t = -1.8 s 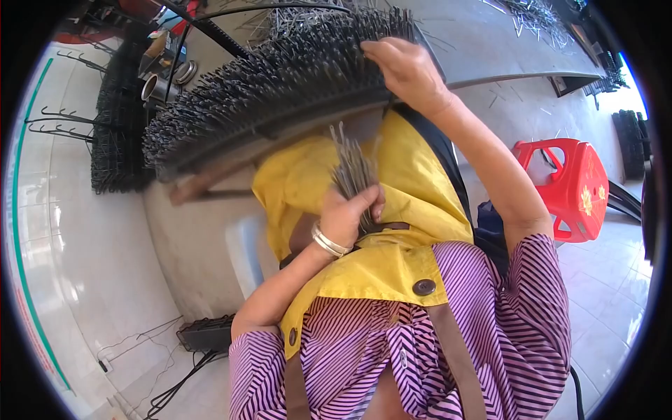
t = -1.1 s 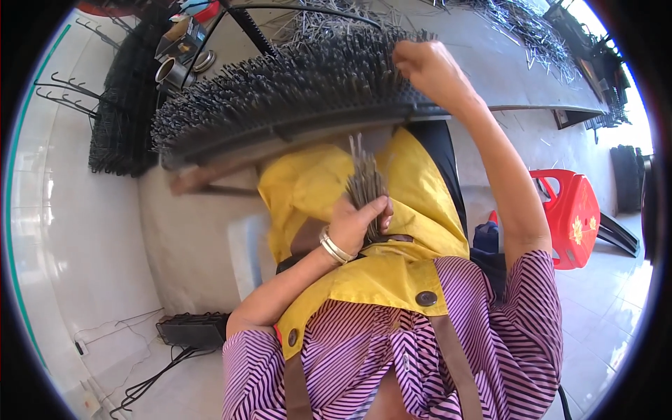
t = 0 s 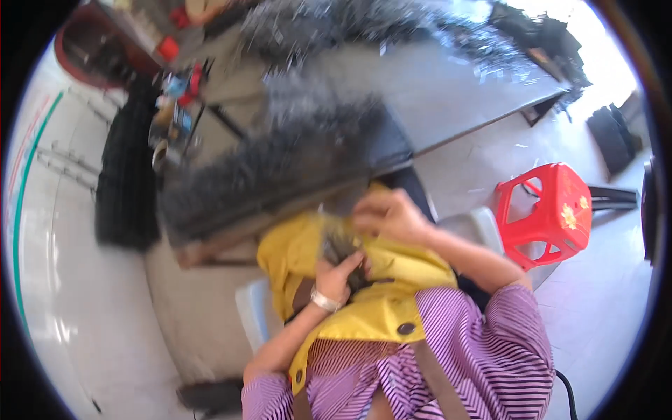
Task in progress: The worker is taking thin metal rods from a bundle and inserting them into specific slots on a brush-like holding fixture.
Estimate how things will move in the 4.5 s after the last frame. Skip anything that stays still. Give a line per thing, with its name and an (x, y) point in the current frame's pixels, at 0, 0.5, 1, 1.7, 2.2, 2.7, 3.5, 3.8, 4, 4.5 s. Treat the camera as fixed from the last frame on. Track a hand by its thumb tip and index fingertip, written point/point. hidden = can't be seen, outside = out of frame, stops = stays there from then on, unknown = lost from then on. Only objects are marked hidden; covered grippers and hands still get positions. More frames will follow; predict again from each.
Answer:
bundle of thin metal rods: (344, 255) (334, 250) (341, 254) (345, 233) (358, 236) (358, 239) (360, 237) (356, 229) (362, 226) (377, 210)
thin metal rod: hidden (346, 236) (357, 226) (401, 122) (370, 104) (347, 103) (357, 106) hidden hidden hidden
left hand: (360, 254)/(359, 250) (352, 252)/(350, 243) (354, 249)/(357, 245) (360, 234)/(361, 243) (374, 240)/(376, 235) (370, 240)/(375, 237) (372, 239)/(376, 234) (371, 237)/(374, 233) (376, 231)/(378, 229) (389, 210)/(393, 210)
right hand: (358, 223)/(357, 216) (356, 239)/(354, 237) (372, 229)/(370, 227) (419, 109)/(416, 104) (382, 97)/(378, 92) (357, 104)/(354, 100) (366, 111)/(365, 107) (374, 129)/(370, 126) (381, 132)/(376, 123) (413, 178)/(406, 175)

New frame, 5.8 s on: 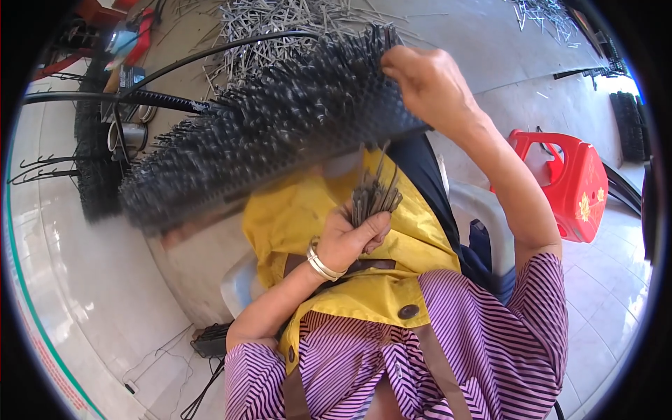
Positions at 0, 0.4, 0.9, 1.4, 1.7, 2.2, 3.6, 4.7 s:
thin metal rod: hidden (376, 172) (419, 96) (369, 79) (371, 59) hidden hidden hidden
thin metal rod: hidden hidden hidden hidden hidden hidden (414, 172) (400, 60)
left hand: (386, 213)/(385, 218) (396, 228)/(403, 221) (387, 216)/(394, 208) (381, 214)/(391, 209) (383, 213)/(391, 209) (387, 219)/(395, 213) (401, 210)/(398, 222) (390, 216)/(389, 203)
right hand: (395, 72)/(389, 65) (396, 158)/(385, 144) (450, 80)/(443, 81) (397, 64)/(388, 57) (391, 49)/(389, 39) (397, 83)/(390, 80) (431, 142)/(424, 145) (432, 46)/(429, 35)

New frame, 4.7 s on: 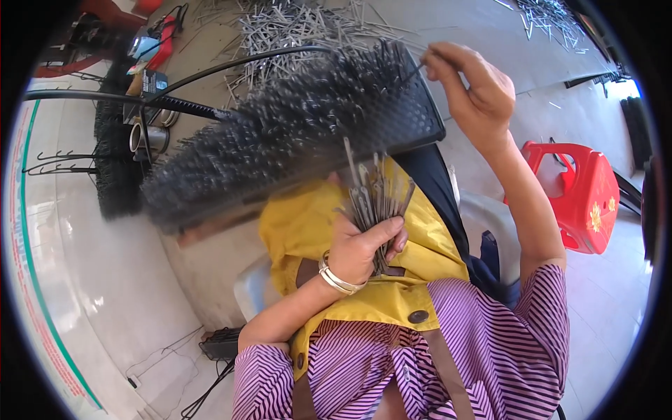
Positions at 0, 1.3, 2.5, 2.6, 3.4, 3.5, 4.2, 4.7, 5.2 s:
bundle of thin metal rods: (376, 208) (383, 205) (375, 236) (376, 233) (387, 192) (387, 190) (380, 194) (387, 201) (391, 204)
thin metal rod: hidden (415, 198) (415, 80) (414, 80) hidden hidden hidden hidden hidden
thin metal rod: hidden hidden hidden hidden hidden hidden (454, 96) (417, 83) (406, 70)
left hand: (400, 222)/(400, 211) (412, 210)/(411, 196) (391, 246)/(393, 247) (391, 243)/(393, 243) (409, 201)/(412, 192) (409, 200)/(413, 191) (401, 203)/(403, 198) (406, 210)/(408, 204) unknown
right hand: (439, 60)/(436, 50) (426, 177)/(425, 174) (436, 70)/(425, 60) (432, 71)/(421, 61) (434, 84)/(416, 75) (436, 88)/(421, 77) (479, 86)/(479, 74) (435, 72)/(430, 63) (429, 68)/(424, 61)

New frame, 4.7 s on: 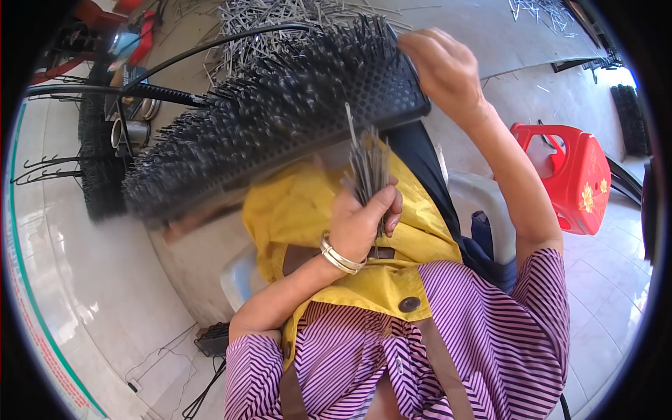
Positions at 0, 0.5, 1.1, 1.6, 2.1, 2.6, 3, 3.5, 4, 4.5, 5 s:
bundle of thin metal rods: (371, 181) (375, 183) (380, 187) (387, 194) (364, 201) (353, 202) (346, 197) (336, 203) (337, 219) (335, 215) (340, 224)
thin metal rod: (397, 58) (385, 44) hidden hidden hidden hidden hidden hidden hidden hidden hidden
thin metal rod: hidden hidden hidden (389, 160) (400, 50) (365, 43) hidden hidden hidden hidden hidden
thin metal rod: hidden hidden hidden hidden hidden (378, 191) (369, 175) (359, 184) (354, 199) (363, 203) (388, 164)
right hand: (415, 46)/(409, 36) (409, 42)/(403, 34) (398, 52)/(386, 47) (399, 126)/(395, 126) (432, 42)/(429, 39) (376, 46)/(378, 41) (380, 53)/(382, 48) (378, 107)/(381, 93) (364, 195)/(362, 184) (363, 175)/(358, 165) (405, 130)/(403, 122)

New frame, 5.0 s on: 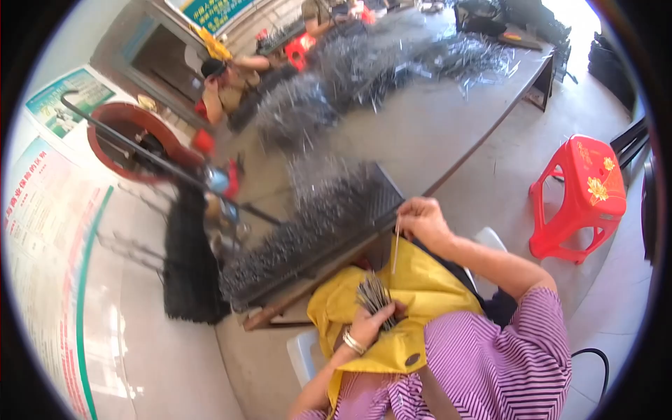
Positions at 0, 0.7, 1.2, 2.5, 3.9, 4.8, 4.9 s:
bundle of thin metal rods: (376, 299) (366, 281) (373, 285) (366, 282) (369, 283) (376, 290) (377, 292)
thin metal rod: (396, 247) (377, 179) (351, 190) hidden hidden hidden hidden
thin metal rod: hidden hidden hidden hidden (380, 272) (391, 266) (390, 236)
left hand: (392, 305)/(398, 305) (376, 280)/(379, 285) (382, 283)/(386, 288) (381, 279)/(384, 280) (382, 279)/(383, 279) (389, 287)/(392, 285) (390, 290)/(395, 288)
right hand: (400, 222)/(398, 218) (379, 163)/(378, 157) (354, 182)/(348, 177) (386, 226)/(384, 223) (375, 254)/(376, 254) (392, 229)/(390, 231) (392, 208)/(392, 210)

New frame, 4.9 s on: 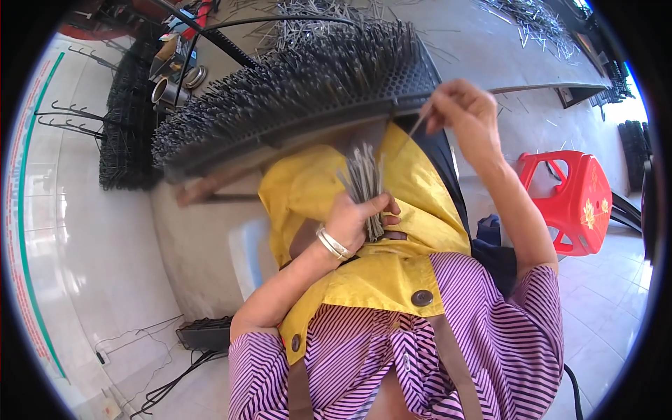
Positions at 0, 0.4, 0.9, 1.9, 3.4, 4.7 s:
thin metal rod: (414, 129) (413, 57) (386, 49) hidden hidden hidden
left hand: (385, 197)/(389, 195) (391, 207)/(397, 213) (390, 207)/(395, 213) (386, 207)/(391, 212) (387, 207)/(391, 210) (377, 200)/(378, 203)
right hand: (432, 98)/(428, 100) (428, 43)/(426, 39) (393, 45)/(392, 41) (403, 49)/(401, 44) (400, 60)/(395, 53) (442, 37)/(440, 36)

